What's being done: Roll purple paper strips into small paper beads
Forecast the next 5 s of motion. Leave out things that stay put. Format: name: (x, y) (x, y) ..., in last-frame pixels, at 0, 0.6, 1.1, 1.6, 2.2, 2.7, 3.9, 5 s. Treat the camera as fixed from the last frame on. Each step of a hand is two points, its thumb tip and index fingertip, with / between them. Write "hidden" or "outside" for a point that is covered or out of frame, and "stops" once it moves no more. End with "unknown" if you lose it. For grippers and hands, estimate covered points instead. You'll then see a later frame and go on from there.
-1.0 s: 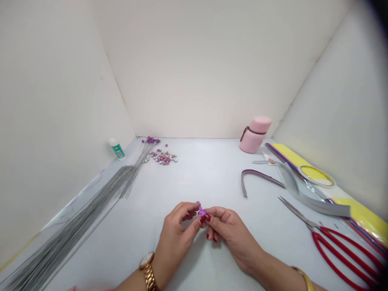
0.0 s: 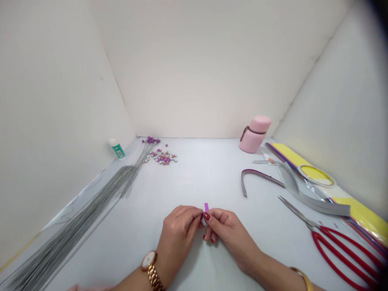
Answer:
right hand: (204, 213)/(202, 225) (204, 213)/(201, 222) (203, 214)/(201, 225) (204, 213)/(200, 217) (203, 213)/(201, 224) (203, 215)/(201, 227) (202, 217)/(201, 227) (203, 216)/(202, 222)

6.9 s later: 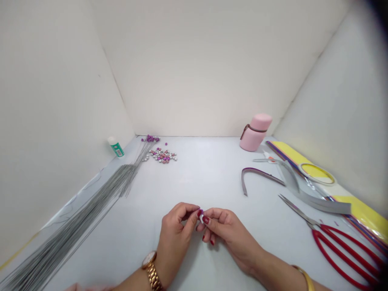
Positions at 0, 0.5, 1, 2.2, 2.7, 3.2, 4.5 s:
left hand: (197, 213)/(200, 214) (203, 214)/(205, 217) (202, 212)/(203, 213) stops
right hand: (203, 217)/(200, 224) (203, 214)/(205, 226) (202, 216)/(200, 218) (205, 211)/(204, 214) (206, 212)/(205, 215) (204, 213)/(206, 212) (204, 213)/(206, 210)

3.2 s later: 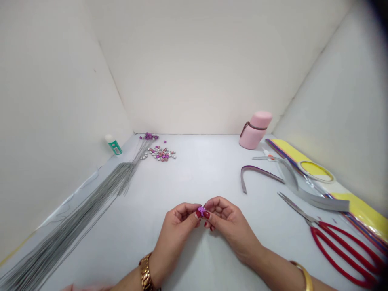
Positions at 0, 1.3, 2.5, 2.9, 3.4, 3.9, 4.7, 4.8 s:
right hand: (203, 211)/(205, 210) (203, 211)/(205, 209) (205, 210)/(205, 207) (205, 209)/(204, 216) (205, 210)/(206, 219) stops

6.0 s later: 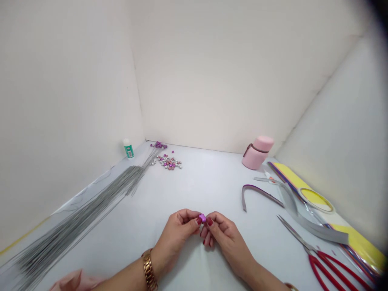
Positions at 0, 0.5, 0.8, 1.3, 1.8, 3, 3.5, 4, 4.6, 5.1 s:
left hand: (204, 220)/(204, 222) (204, 224)/(209, 223) (205, 224)/(207, 218) (206, 222)/(205, 216) (206, 222)/(205, 220) (207, 227)/(204, 226) (208, 225)/(206, 224) (203, 225)/(206, 218) (201, 222)/(208, 216) (205, 224)/(209, 220)

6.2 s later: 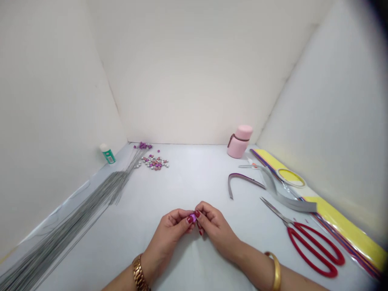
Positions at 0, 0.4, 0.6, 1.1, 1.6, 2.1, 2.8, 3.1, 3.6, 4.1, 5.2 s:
folded purple paper strip: (193, 217) (195, 226) (195, 226) (194, 222) (192, 219) (188, 214) (184, 213) (184, 210) (187, 214) stops
red-handled scissors: (293, 226) (293, 226) (293, 226) (293, 226) (293, 226) (259, 222) (210, 216) (209, 219) (206, 221) (205, 222) hidden
left hand: (194, 216)/(196, 217) (196, 220)/(202, 236) (198, 223)/(203, 237) (197, 223)/(196, 228) (197, 222)/(195, 222) (189, 217)/(190, 216) (184, 212)/(185, 211) (186, 211)/(184, 210) (189, 216)/(188, 216) (189, 216)/(188, 216) (187, 214)/(186, 215)
right hand: (197, 212)/(197, 221) (197, 221)/(195, 230) (197, 220)/(194, 229) (197, 219)/(195, 225) (209, 206)/(205, 210) unknown

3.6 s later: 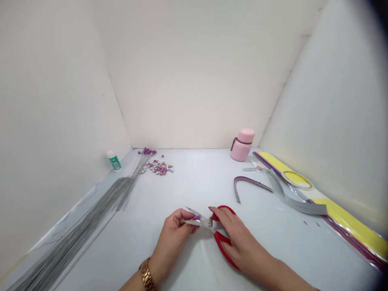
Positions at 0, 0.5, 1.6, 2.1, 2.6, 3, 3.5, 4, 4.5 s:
folded purple paper strip: (196, 218) (197, 219) (197, 219) (198, 221) (201, 220) (201, 220) (202, 221) (202, 223) (201, 225)
red-handled scissors: (215, 226) (214, 227) hidden (299, 234) stops
left hand: (199, 221)/(197, 220) (198, 220)/(198, 220) (197, 218)/(195, 219) (197, 220)/(197, 222) (198, 225)/(205, 221) (196, 225)/(203, 224) (197, 228)/(204, 223) (198, 229)/(205, 224) (197, 229)/(204, 229)

